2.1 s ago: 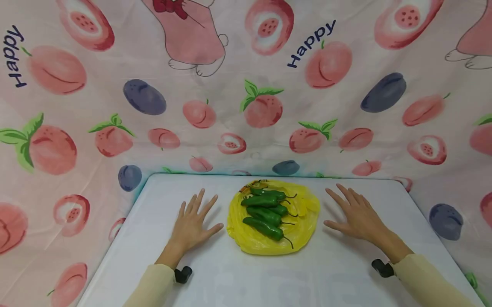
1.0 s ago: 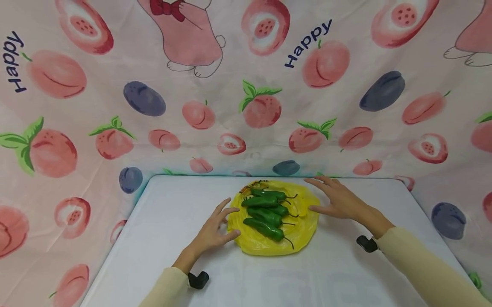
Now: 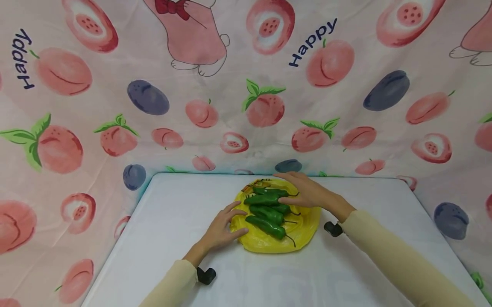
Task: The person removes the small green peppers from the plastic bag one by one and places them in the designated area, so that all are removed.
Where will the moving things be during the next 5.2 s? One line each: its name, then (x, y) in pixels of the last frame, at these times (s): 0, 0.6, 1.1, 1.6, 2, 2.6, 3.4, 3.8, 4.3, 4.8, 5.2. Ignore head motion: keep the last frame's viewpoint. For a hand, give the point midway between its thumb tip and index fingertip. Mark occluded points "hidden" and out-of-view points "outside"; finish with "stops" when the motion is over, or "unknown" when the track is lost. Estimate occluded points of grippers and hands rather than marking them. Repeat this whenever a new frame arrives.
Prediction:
small green pepper: (263, 200) (263, 200) (261, 199) (261, 200) (260, 199) (264, 197) (275, 193) (280, 191) (292, 187) (306, 183) (316, 182)
right hand: (278, 188) (263, 192) (260, 198) (261, 200) (260, 200) (264, 198) (278, 194) (282, 192) (294, 189) (307, 185) (318, 183)

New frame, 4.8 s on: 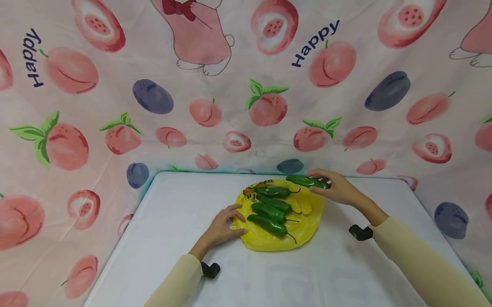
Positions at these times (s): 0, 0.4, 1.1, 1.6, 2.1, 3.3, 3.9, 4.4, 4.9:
small green pepper: (307, 182) (318, 181) (333, 184) (336, 189) (336, 192) (336, 195) stops
right hand: (309, 183) (319, 182) (333, 184) (336, 188) (335, 190) (333, 193) (333, 194) (334, 194) (334, 190)

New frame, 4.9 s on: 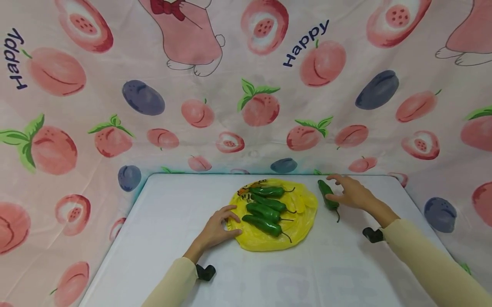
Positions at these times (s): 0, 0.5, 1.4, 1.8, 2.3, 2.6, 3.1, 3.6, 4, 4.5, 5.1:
right hand: (327, 189) (319, 184) (292, 180) (278, 181) (270, 188) (266, 190) (265, 192) (265, 193) (265, 193) (266, 193) (269, 190)

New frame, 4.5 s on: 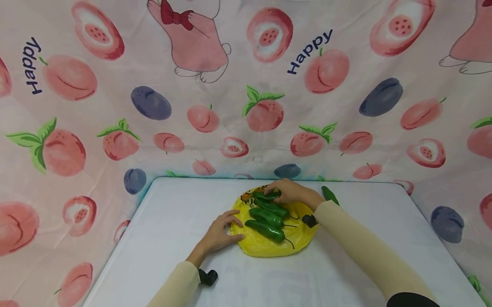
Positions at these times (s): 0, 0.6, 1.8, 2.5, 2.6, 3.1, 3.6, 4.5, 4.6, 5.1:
small green pepper: (268, 196) (269, 194) (279, 188) (306, 183) (310, 182) (326, 184) (340, 188) (347, 195) (347, 196) (346, 201)
right hand: (270, 198) (272, 196) (282, 189) (307, 184) (310, 184) (326, 185) (339, 187) (345, 193) (345, 194) (343, 197)

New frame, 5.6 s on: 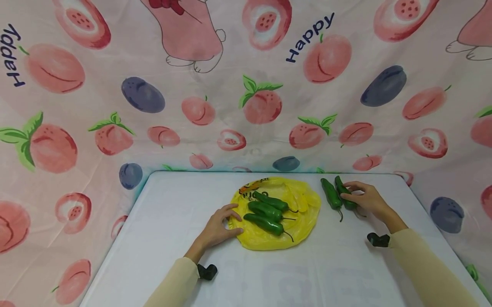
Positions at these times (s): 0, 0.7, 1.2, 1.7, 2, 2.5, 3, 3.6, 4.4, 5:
right hand: (342, 189) (342, 189) (341, 189) (340, 189) (342, 190) (344, 188) (340, 182) (325, 179) (303, 180) (287, 185)

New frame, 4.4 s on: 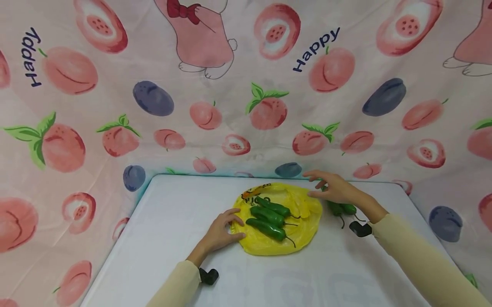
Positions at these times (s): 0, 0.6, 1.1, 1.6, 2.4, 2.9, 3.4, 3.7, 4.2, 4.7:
small green pepper: (274, 207) (274, 207) (274, 207) (274, 207) (272, 206) (272, 206) (272, 206) (273, 206) (276, 202) (279, 198)
right hand: (306, 186) (290, 190) (279, 195) (274, 201) (271, 206) (271, 207) (272, 208) (273, 207) (275, 204) (278, 199)

